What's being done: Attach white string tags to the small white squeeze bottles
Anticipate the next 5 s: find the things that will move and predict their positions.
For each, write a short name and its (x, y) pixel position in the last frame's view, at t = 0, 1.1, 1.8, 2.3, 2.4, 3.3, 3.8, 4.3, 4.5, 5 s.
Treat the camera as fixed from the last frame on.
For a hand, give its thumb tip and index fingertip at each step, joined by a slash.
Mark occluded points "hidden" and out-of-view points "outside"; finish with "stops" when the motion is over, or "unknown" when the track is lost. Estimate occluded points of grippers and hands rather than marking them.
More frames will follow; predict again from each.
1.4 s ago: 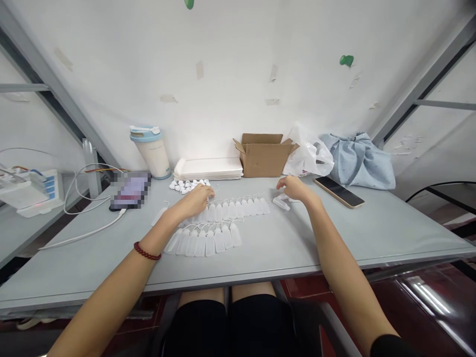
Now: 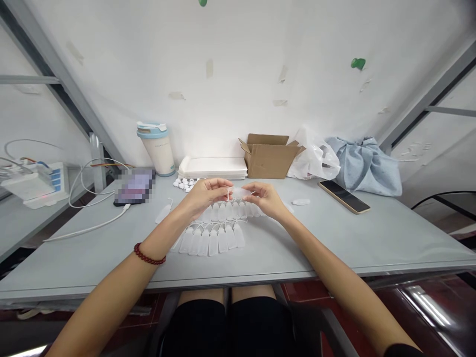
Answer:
small white squeeze bottle: (241, 192) (236, 198) (250, 217) (252, 237) (252, 237) (249, 239) stops
small white squeeze bottle: (288, 206) (288, 206) (288, 206) (288, 206) (288, 206) (288, 206) (285, 205) (252, 190) (243, 194) (241, 195)
white cap with string tag: (230, 191) (232, 192) (247, 207) (247, 214) (247, 215) (246, 228) stops
white cap with string tag: hidden hidden hidden hidden hidden (213, 187) (215, 186) (231, 190) stops
left hand: (233, 190)/(233, 188) (239, 191)/(234, 197) (253, 226)/(255, 209) (257, 253)/(253, 237) (256, 252)/(250, 237) (208, 193)/(217, 192) (210, 189)/(219, 187) (236, 192)/(234, 194) (240, 191)/(236, 195) (238, 189)/(235, 191)
right hand: (243, 197)/(240, 193) (236, 199)/(235, 194) (247, 212)/(250, 216) (260, 239)/(258, 241) (259, 239)/(255, 240) (297, 193)/(293, 191) (282, 206)/(280, 201) (257, 188)/(258, 187) (247, 197)/(251, 195) (245, 202)/(252, 200)

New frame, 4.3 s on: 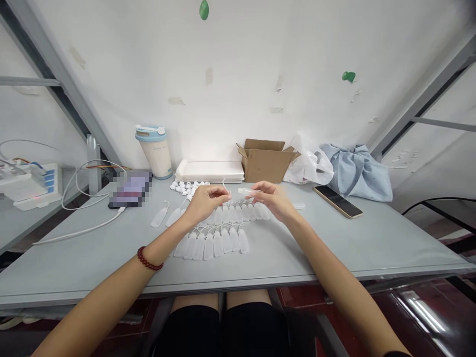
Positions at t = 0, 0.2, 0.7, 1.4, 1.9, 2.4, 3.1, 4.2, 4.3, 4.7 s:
small white squeeze bottle: (248, 193) (239, 198) (237, 199) (237, 203) (238, 202) (254, 228) (253, 241) hidden hidden hidden
small white squeeze bottle: (298, 206) (298, 206) (298, 206) (298, 206) (298, 206) (298, 206) (298, 206) (277, 188) (267, 190) (242, 199)
white cap with string tag: (227, 193) (228, 194) (228, 192) (233, 194) (236, 192) (252, 217) hidden hidden hidden hidden
white cap with string tag: hidden hidden hidden hidden hidden hidden hidden (204, 182) (203, 179) (232, 198)
left hand: (232, 196)/(230, 198) (236, 194)/(232, 199) (234, 192)/(231, 195) (234, 200)/(234, 191) (236, 202)/(238, 192) (257, 236)/(259, 221) (260, 252)/(255, 242) (204, 184)/(207, 185) (207, 180)/(208, 180) (239, 201)/(234, 198)
right hand: (253, 192)/(254, 191) (243, 201)/(247, 199) (241, 205)/(248, 203) (239, 209)/(236, 195) (240, 201)/(240, 196) (254, 222)/(255, 223) (256, 239)/(262, 241) (275, 192)/(273, 188) (265, 194)/(263, 189) (242, 204)/(239, 198)

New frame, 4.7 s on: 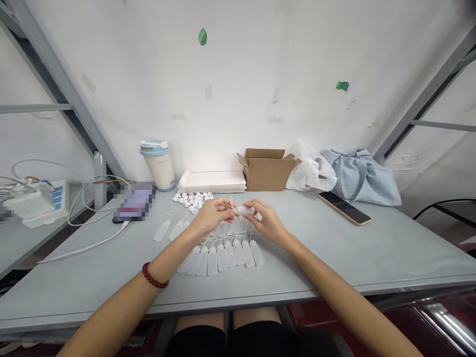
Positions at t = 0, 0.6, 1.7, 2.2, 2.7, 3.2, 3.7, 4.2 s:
small white squeeze bottle: (245, 210) (243, 214) (243, 214) (257, 203) (251, 206) (233, 198) (234, 208) (234, 209)
white cap with string tag: (235, 209) (238, 210) (239, 209) (253, 197) (248, 202) (232, 195) (233, 206) (232, 206)
tiny white tip cap: hidden hidden hidden hidden hidden (218, 197) (229, 205) (229, 206)
left hand: (241, 212)/(237, 208) (238, 215)/(244, 211) (245, 214)/(248, 218) (199, 197)/(203, 198) unknown
right hand: (245, 214)/(242, 208) (246, 217)/(242, 211) (245, 219)/(240, 209) (255, 201)/(249, 198) (250, 206)/(244, 202) (234, 197)/(230, 198) (235, 205)/(231, 208) (235, 204)/(234, 202)

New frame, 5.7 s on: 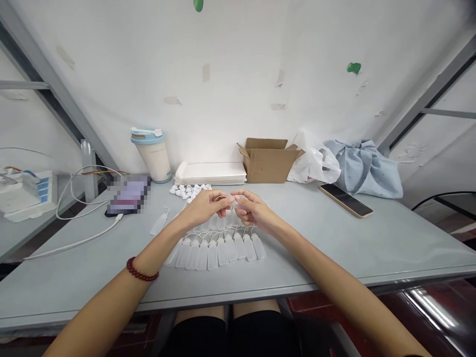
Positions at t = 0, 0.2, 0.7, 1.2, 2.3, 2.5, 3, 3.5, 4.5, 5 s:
small white squeeze bottle: (237, 203) (236, 203) (236, 197) (238, 197) (238, 196) (239, 199) (241, 200) (262, 178) (257, 189) (255, 186)
white cap with string tag: (233, 199) (231, 200) (228, 197) (231, 194) (230, 197) (231, 198) (234, 200) (254, 174) (249, 189) (249, 187)
tiny white tip cap: hidden hidden hidden hidden hidden hidden hidden hidden (199, 198) (181, 178)
left hand: (234, 202)/(235, 204) (234, 205)/(236, 203) (232, 195)/(231, 199) (234, 196)/(234, 196) (234, 197)/(234, 206) (232, 200)/(230, 209) (233, 205)/(230, 206) (192, 189)/(195, 189) (198, 201)/(199, 203) (183, 181)/(182, 182)
right hand: (236, 196)/(234, 196) (235, 197)/(233, 198) (238, 194)/(237, 193) (243, 188)/(247, 201) (245, 189)/(243, 195) (242, 191)/(242, 198) (241, 189)/(250, 201) (261, 181)/(266, 179) (262, 187)/(256, 186) (207, 197)/(205, 202)

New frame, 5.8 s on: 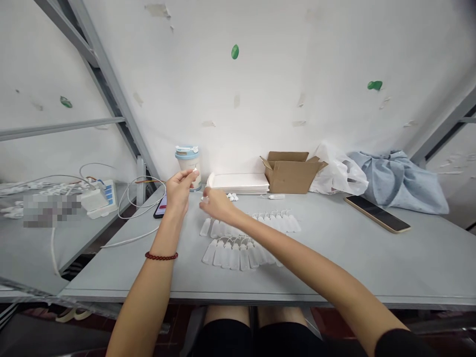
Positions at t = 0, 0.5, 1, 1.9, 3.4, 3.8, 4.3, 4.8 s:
small white squeeze bottle: (205, 199) (270, 196) (266, 210) (263, 209) (263, 209) (266, 211) (264, 214) (280, 195)
tiny white tip cap: (196, 171) (239, 193) (256, 203) (256, 204) hidden hidden hidden hidden
left hand: (199, 173)/(196, 172) (243, 194)/(242, 193) (258, 203)/(256, 200) (258, 205)/(257, 209) (260, 207)/(256, 221) (263, 212)/(258, 225) (264, 214)/(253, 228) (243, 203)/(240, 209)
right hand: (203, 204)/(203, 198) (267, 198)/(266, 192) (259, 211)/(257, 204) (257, 211)/(260, 204) (264, 208)/(261, 209) (266, 203)/(277, 214) (264, 205)/(270, 218) (285, 193)/(281, 196)

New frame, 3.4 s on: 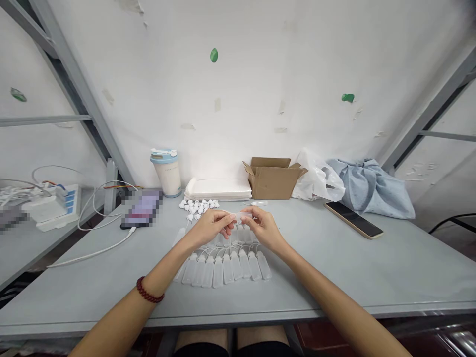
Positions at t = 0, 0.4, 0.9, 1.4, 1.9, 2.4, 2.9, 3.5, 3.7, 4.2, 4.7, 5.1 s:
small white squeeze bottle: (239, 217) (243, 220) (241, 223) (261, 202) (270, 205) (263, 206) stops
small white squeeze bottle: (178, 238) (178, 238) (178, 238) (178, 238) (178, 238) (174, 238) (227, 211) (246, 213) (251, 210) (246, 214) (236, 221) (238, 220)
tiny white tip cap: hidden hidden hidden hidden hidden hidden hidden hidden (192, 213) (215, 209) (229, 217) (230, 218)
left hand: (237, 216)/(234, 230) (240, 221)/(235, 235) (241, 223)/(229, 238) (220, 211)/(218, 217) (189, 222)/(182, 224) (182, 232)/(178, 235) (232, 214)/(230, 211) (207, 207)/(205, 208) (193, 216)/(189, 215) (216, 210)/(219, 211) (230, 218)/(232, 222) (233, 221)/(235, 220)
right hand: (241, 216)/(240, 217) (244, 211)/(256, 222) (243, 212)/(249, 226) (266, 199)/(262, 202) (269, 206)/(265, 202) (265, 203)/(261, 205) (233, 224)/(231, 209) (243, 217)/(242, 205) (248, 214)/(248, 204) (245, 217)/(239, 208) (239, 225)/(227, 216) (239, 221)/(235, 216)

